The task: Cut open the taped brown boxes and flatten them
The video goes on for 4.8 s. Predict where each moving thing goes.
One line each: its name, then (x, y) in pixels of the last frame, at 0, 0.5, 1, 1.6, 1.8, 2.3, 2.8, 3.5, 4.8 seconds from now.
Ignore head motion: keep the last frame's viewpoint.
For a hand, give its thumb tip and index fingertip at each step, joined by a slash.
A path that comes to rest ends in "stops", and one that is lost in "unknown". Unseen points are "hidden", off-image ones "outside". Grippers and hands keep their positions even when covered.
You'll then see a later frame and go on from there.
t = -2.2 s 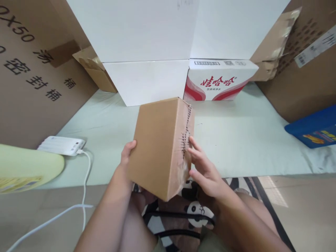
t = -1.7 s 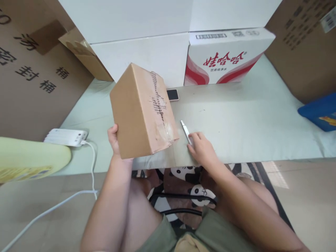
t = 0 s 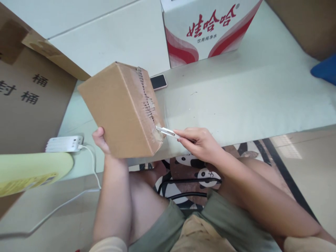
small taped brown cardboard box: (123, 111) (125, 109) (126, 110) (124, 109) (124, 109) (123, 110) (127, 110) (121, 109) (103, 105)
left hand: (100, 126)/(109, 111) (102, 124)/(109, 113) (103, 122)/(110, 114) (100, 124)/(110, 115) (99, 124)/(109, 114) (100, 124)/(110, 115) (103, 123)/(112, 116) (95, 124)/(106, 115) (84, 125)/(97, 113)

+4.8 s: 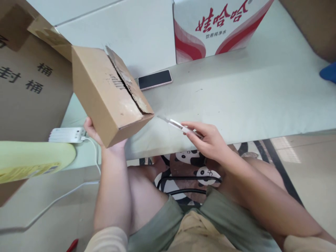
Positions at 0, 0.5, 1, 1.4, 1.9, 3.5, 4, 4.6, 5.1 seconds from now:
small taped brown cardboard box: (109, 95) (140, 99) (169, 102) (160, 107) (157, 105) (163, 129) (151, 118) (155, 107) (152, 84)
silver utility knife: (178, 125) (198, 115) (195, 113) (193, 111) stops
right hand: (187, 132)/(177, 127) (194, 128)/(194, 113) (187, 132)/(185, 108) (187, 131)/(183, 112) (182, 138)/(172, 124) (207, 115)/(203, 119) (222, 102)/(209, 111) (212, 105)/(215, 106) (205, 119)/(214, 131)

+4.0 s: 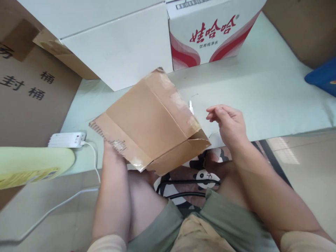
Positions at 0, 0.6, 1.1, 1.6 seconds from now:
small taped brown cardboard box: (150, 122) (154, 111) (150, 91) hidden
left hand: (112, 118)/(122, 123) (96, 116)/(113, 111) (116, 115)/(114, 111) (118, 111)/(119, 124)
right hand: (215, 106)/(204, 114) (206, 109)/(209, 109) (200, 122)/(209, 133) unknown

